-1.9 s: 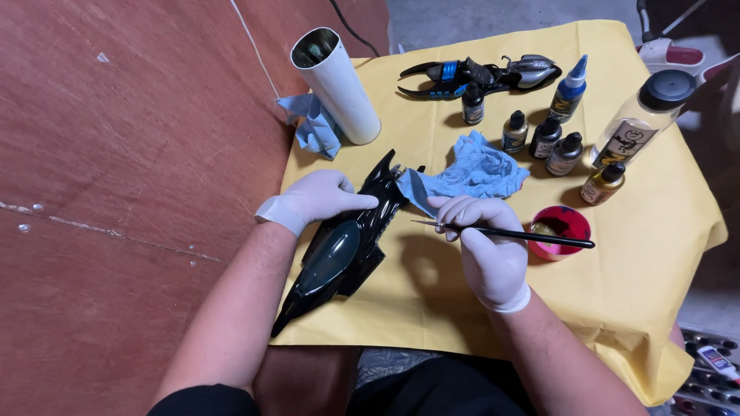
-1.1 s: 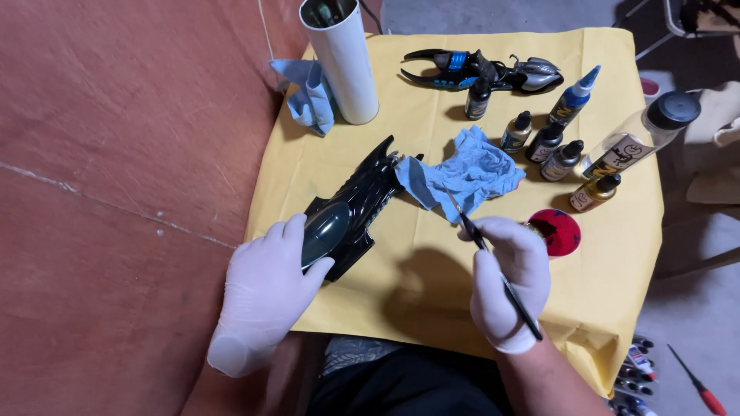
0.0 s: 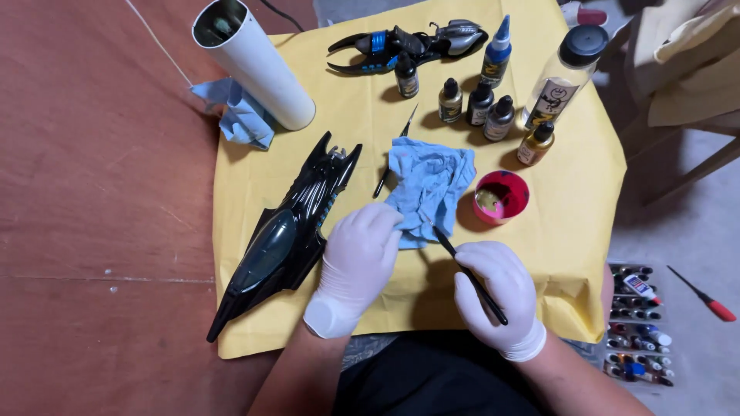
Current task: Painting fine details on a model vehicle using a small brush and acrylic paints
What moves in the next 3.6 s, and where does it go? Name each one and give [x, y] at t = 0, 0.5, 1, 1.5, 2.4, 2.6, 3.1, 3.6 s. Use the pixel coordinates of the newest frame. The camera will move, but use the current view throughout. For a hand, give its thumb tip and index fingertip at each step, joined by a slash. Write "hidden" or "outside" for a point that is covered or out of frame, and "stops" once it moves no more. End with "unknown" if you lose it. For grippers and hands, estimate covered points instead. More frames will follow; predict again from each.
black fine-tipped paintbrush: [465, 270] [460, 280] [458, 280] [461, 281] [526, 288] [553, 288] [605, 253] [612, 224]
crumpled paint-stained blue cloth: [428, 188] [433, 196] [443, 199] [444, 197] [413, 156] [418, 154] [433, 149] [436, 145]
left hand: [395, 229]/[400, 221] [411, 238]/[419, 219] [408, 251]/[425, 220] [409, 252]/[426, 224] [405, 217]/[401, 190] [402, 204]/[405, 188] [453, 191]/[430, 130] [429, 161]/[444, 158]
right hand: [462, 273]/[459, 259] [462, 285]/[455, 273] [453, 285]/[461, 279] [456, 290]/[465, 284] [529, 306]/[521, 280] [551, 303]/[544, 278] [614, 275]/[617, 239] [598, 231]/[615, 203]

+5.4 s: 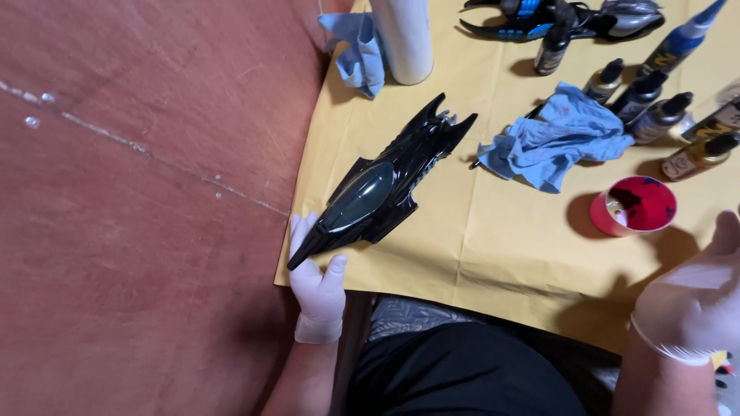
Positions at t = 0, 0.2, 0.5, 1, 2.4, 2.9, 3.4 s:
glossy black model vehicle body with canopy: [382, 185] [383, 183] [383, 180] [378, 180] [350, 195] [349, 196] [346, 199]
left hand: [341, 251]/[300, 219] [344, 241]/[306, 210] [343, 241]/[314, 206] [338, 251]/[311, 211] [267, 229]/[277, 210] [264, 228]/[277, 208] [260, 230]/[272, 211]

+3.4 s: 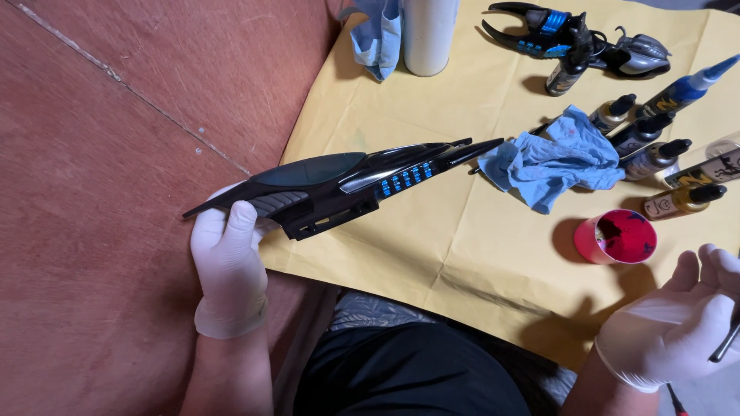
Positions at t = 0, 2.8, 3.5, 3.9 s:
glossy black model vehicle body with canopy: [341, 185] outside outside outside
black fine-tipped paintbrush: [730, 335] outside outside outside
left hand: [246, 203]/[262, 185] outside outside outside
right hand: [719, 305]/[725, 266] [702, 299]/outside [695, 295]/outside [690, 295]/outside

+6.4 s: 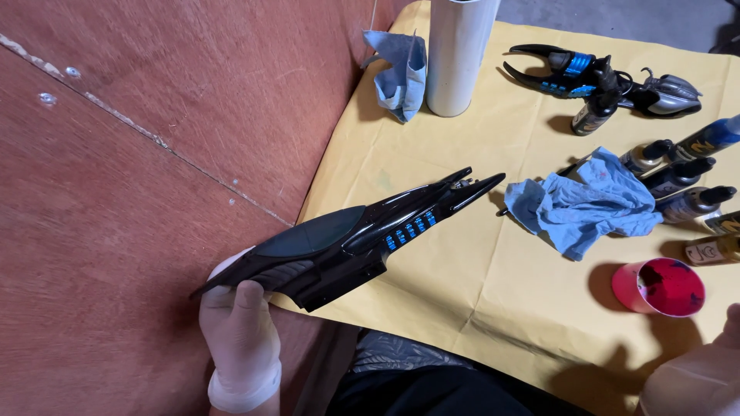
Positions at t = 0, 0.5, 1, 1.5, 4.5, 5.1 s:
left hand: [258, 278]/[279, 260] [254, 273]/[271, 252] [249, 264]/[266, 245] [250, 263]/[264, 241] [257, 264]/[273, 243] [258, 262]/[269, 239]

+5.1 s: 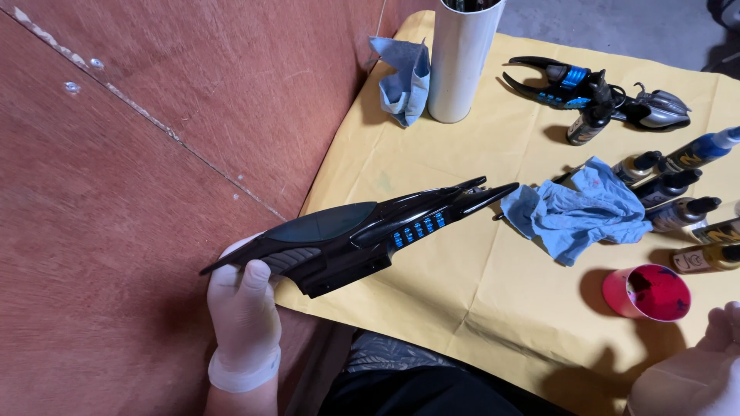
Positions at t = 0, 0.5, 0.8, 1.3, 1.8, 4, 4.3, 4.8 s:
glossy black model vehicle body with canopy: [353, 237] [351, 237] [350, 237] [349, 238] [348, 238] [354, 229] [350, 214] [359, 212]
black fine-tipped paintbrush: hidden hidden hidden hidden hidden [521, 383] [568, 315] [562, 297]

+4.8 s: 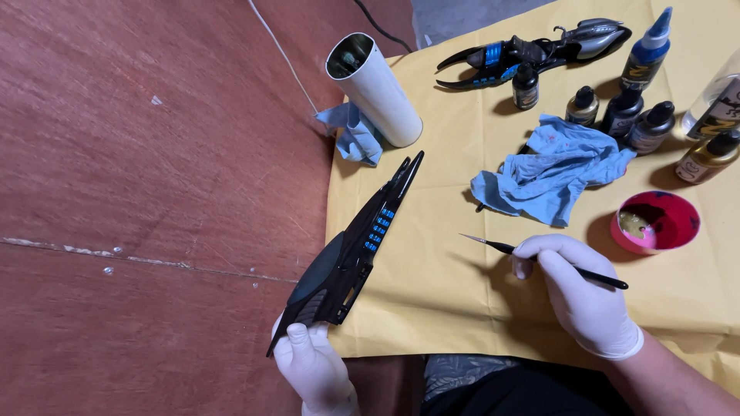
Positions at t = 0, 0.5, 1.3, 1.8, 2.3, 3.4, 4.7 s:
glossy black model vehicle body with canopy: [349, 257] [349, 256] [379, 247] [368, 247] stops
black fine-tipped paintbrush: [546, 262] [544, 261] [542, 260] [541, 264] [624, 318] outside outside
small black paint dropper bottle: [620, 113] [620, 113] [620, 113] [620, 113] [620, 113] [618, 96] [534, 161]
left hand: [293, 324]/[299, 301] [296, 325]/[294, 301] [344, 309]/[322, 282] [327, 316]/[294, 308] unknown
right hand: [541, 252]/[520, 256] [540, 253]/[519, 256] [540, 253]/[519, 254] [534, 256]/[514, 260] [645, 338]/[592, 305] outside outside

